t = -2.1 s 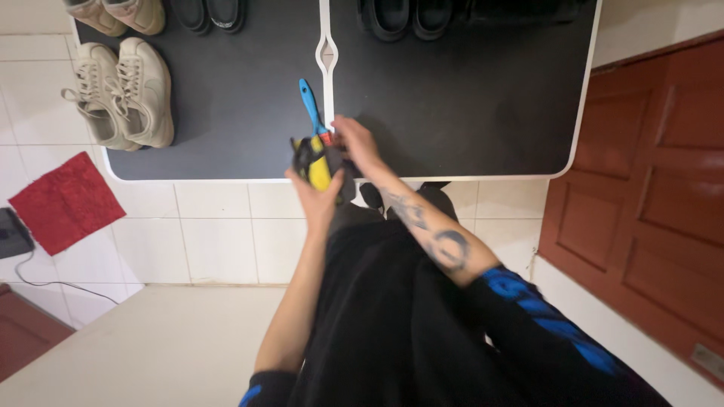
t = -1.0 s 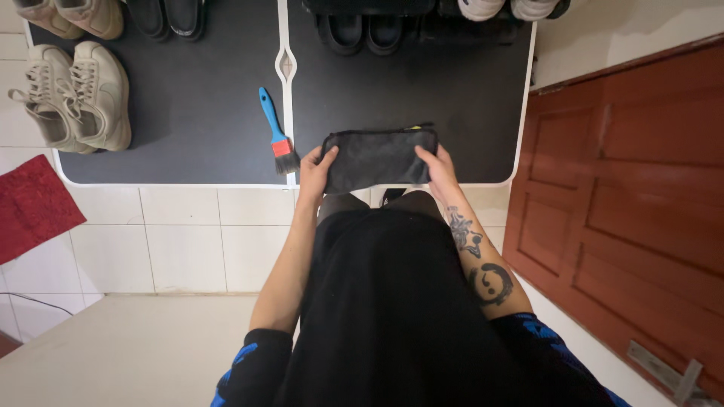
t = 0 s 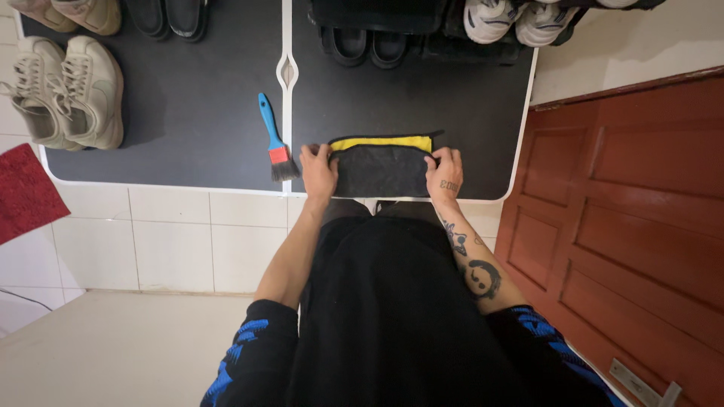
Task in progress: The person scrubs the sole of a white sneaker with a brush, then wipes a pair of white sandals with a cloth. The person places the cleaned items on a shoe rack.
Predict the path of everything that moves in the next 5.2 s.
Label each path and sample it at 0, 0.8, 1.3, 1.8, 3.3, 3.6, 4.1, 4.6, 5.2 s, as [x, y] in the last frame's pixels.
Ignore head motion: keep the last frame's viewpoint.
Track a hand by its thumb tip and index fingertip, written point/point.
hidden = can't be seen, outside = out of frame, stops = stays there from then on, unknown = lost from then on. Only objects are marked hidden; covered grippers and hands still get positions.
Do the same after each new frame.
dark grey and yellow cloth: [381, 167] [383, 161] [396, 151] [391, 152] [415, 154] [410, 155] [454, 149] [467, 146] [460, 143]
left hand: [336, 159]/[330, 149] [336, 157]/[325, 160] [389, 166]/[375, 157] [365, 160]/[352, 156] [428, 177]/[426, 139] [427, 195]/[424, 139] [418, 180]/[404, 147] [333, 161]/[333, 150] [163, 63]/[161, 57]
right hand: [427, 158]/[435, 156] [369, 164]/[363, 150] [410, 152]/[395, 154] [385, 166]/[384, 159] [439, 147]/[446, 137] [423, 161]/[436, 149] [473, 150]/[486, 148] [444, 160]/[459, 148] [303, 125]/[301, 124]

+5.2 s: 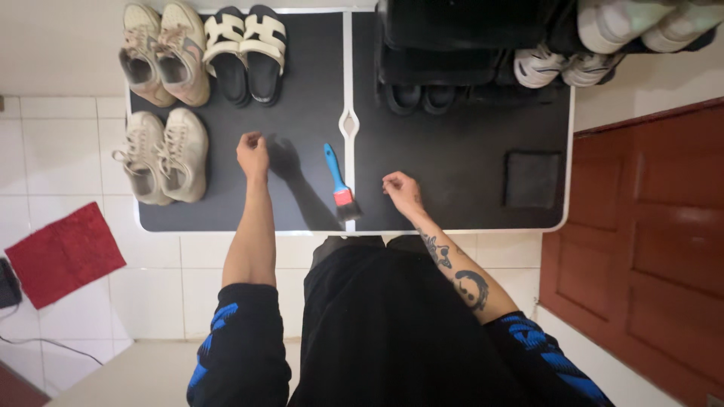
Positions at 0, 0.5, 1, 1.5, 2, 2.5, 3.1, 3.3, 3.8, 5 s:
dark grey and yellow cloth: [532, 180] [532, 180] [532, 180] [532, 180] [532, 180] [532, 180] [522, 185] [519, 188] [585, 184] [516, 220]
white-strap sandal with black sole: [264, 54] [230, 51] [271, 83] [412, 172] [474, 191] [484, 213] [498, 217] [500, 216] [506, 222] [502, 250]
white-strap sandal with black sole: [227, 55] [189, 50] [232, 81] [375, 165] [428, 187] stops
left hand: [261, 139]/[258, 134] [237, 75]/[220, 57] [271, 109]/[256, 89] [403, 209]/[394, 177] [466, 231]/[456, 199] [458, 198]/[468, 193] [472, 201]/[486, 199] [474, 205]/[486, 197] [483, 205]/[496, 201] [479, 214]/[496, 211]
right hand: [385, 181]/[383, 179] [383, 199]/[381, 197] [372, 193]/[370, 191] [415, 190]/[413, 180] [476, 202]/[475, 194] [490, 225]/[485, 211] [532, 194]/[561, 184] [530, 193]/[535, 189] [597, 197]/[622, 171] [545, 249]/[527, 222]

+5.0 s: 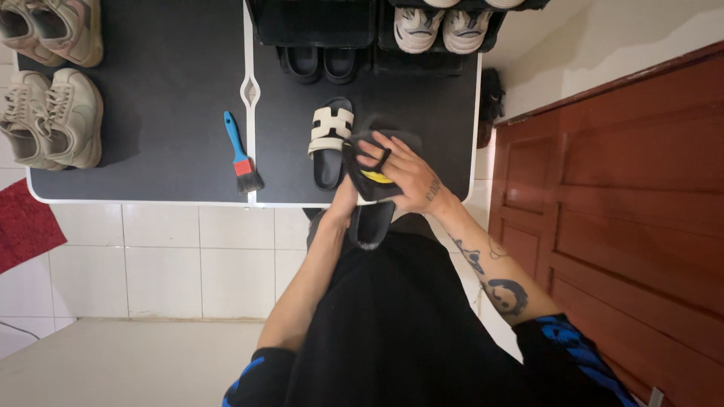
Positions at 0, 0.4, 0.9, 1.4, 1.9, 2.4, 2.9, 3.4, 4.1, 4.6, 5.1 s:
dark grey and yellow cloth: [380, 166] [418, 166] [388, 181] [434, 149] [382, 220] [385, 173] [449, 176] [383, 197] [379, 155] [388, 147] [458, 153]
white-strap sandal with black sole: [373, 200] [376, 189] [374, 197] [375, 183] [363, 170] [380, 200] [384, 171] [372, 150] [373, 174] [375, 174] [383, 162]
left hand: [354, 163]/[377, 163] [346, 166]/[375, 167] [352, 167]/[378, 172] [358, 163]/[379, 160] [347, 159]/[349, 137] [371, 166]/[381, 150] [370, 153]/[369, 133] [354, 135]/[378, 134] [346, 147]/[368, 141] [356, 147]/[381, 146] [353, 140]/[381, 146]
right hand: [385, 190]/[361, 159] [425, 174]/[414, 148] [407, 204]/[379, 175] [434, 176]/[435, 131] [401, 236]/[374, 212] [399, 203]/[379, 163] [460, 190]/[457, 162] [386, 220]/[366, 187] [372, 186]/[361, 141] [370, 175]/[363, 121] [465, 137]/[456, 118]

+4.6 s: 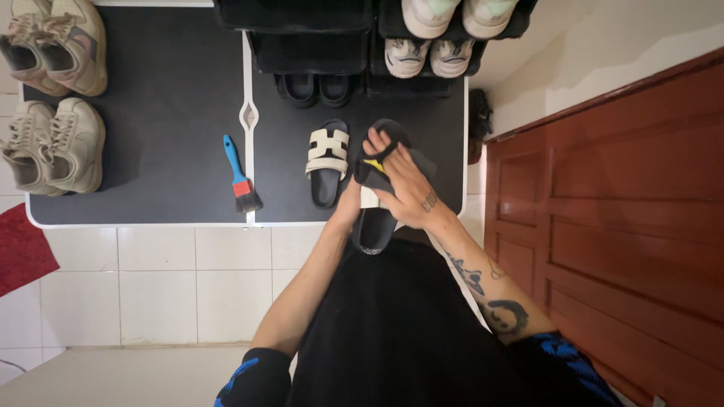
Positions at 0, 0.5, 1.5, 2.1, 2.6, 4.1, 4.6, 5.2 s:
dark grey and yellow cloth: [390, 166] [459, 168] [438, 112] [433, 121] [396, 161] [404, 183] [411, 181] [418, 198]
white-strap sandal with black sole: [378, 192] [385, 180] [387, 189] [386, 196] [377, 179] [368, 160] [374, 150] [374, 144]
left hand: [358, 167]/[382, 165] [355, 160]/[383, 165] [358, 170]/[380, 176] [359, 172]/[382, 176] [352, 161]/[373, 156] [339, 156]/[351, 141] [323, 154]/[339, 137] [355, 149]/[351, 138]
right hand: [376, 194]/[368, 143] [465, 155]/[455, 137] [445, 86]/[422, 82] [430, 90]/[422, 101] [389, 174]/[396, 137] [418, 187]/[418, 160] [402, 179]/[403, 173] [465, 189]/[440, 180]

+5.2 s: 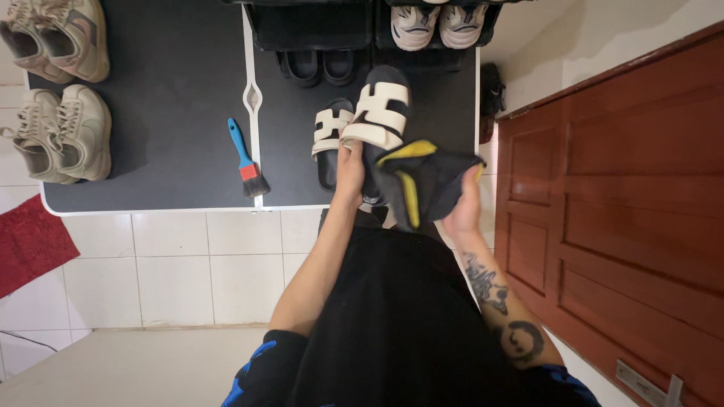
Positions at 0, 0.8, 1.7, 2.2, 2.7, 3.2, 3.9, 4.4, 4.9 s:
dark grey and yellow cloth: [422, 181] [414, 201] [408, 195] [380, 190] [449, 164] [380, 184] [368, 182] [375, 211] [373, 214]
white-strap sandal with black sole: [376, 127] [359, 130] [356, 132] [357, 132] [363, 140] [371, 138] [362, 128] [347, 117] [355, 129]
left hand: [356, 133]/[351, 122] [356, 146]/[352, 136] [356, 141]/[348, 133] [354, 143]/[342, 131] [315, 142]/[350, 120] [345, 148]/[369, 134] [334, 140]/[362, 128] [316, 127]/[346, 117] [326, 135]/[355, 128]
right hand: [470, 170]/[444, 162] [414, 206]/[404, 181] [408, 203]/[406, 190] [374, 205]/[377, 165] [450, 171]/[450, 145] [370, 199]/[375, 162] [364, 200]/[367, 154] [380, 232]/[372, 184] [375, 213]/[366, 179]

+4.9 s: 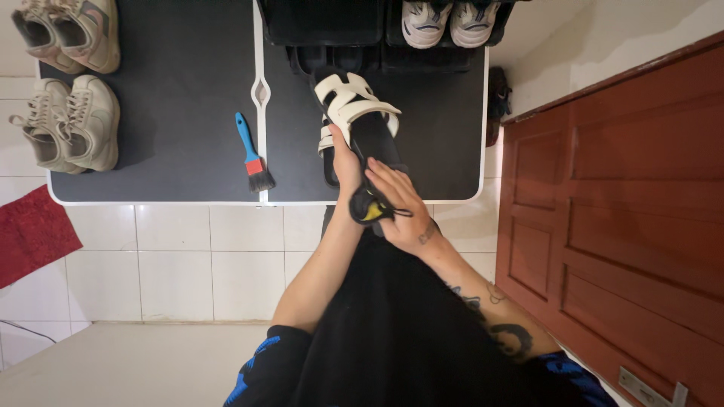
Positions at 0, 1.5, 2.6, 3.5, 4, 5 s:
dark grey and yellow cloth: [376, 203] [359, 227] [452, 81] [371, 178] [422, 120] [358, 174]
white-strap sandal with black sole: [360, 121] [342, 118] [407, 167] [406, 140] [401, 153] [399, 137]
left hand: [331, 126]/[360, 120] [307, 127]/[332, 114] [392, 184]/[391, 145] [374, 187]/[367, 160] [374, 197]/[378, 156] [374, 189]/[374, 169]
right hand: [377, 203]/[370, 168] [382, 239]/[358, 212] [466, 73]/[437, 88] [372, 216]/[350, 171] [443, 127]/[426, 91] [360, 188]/[358, 143]

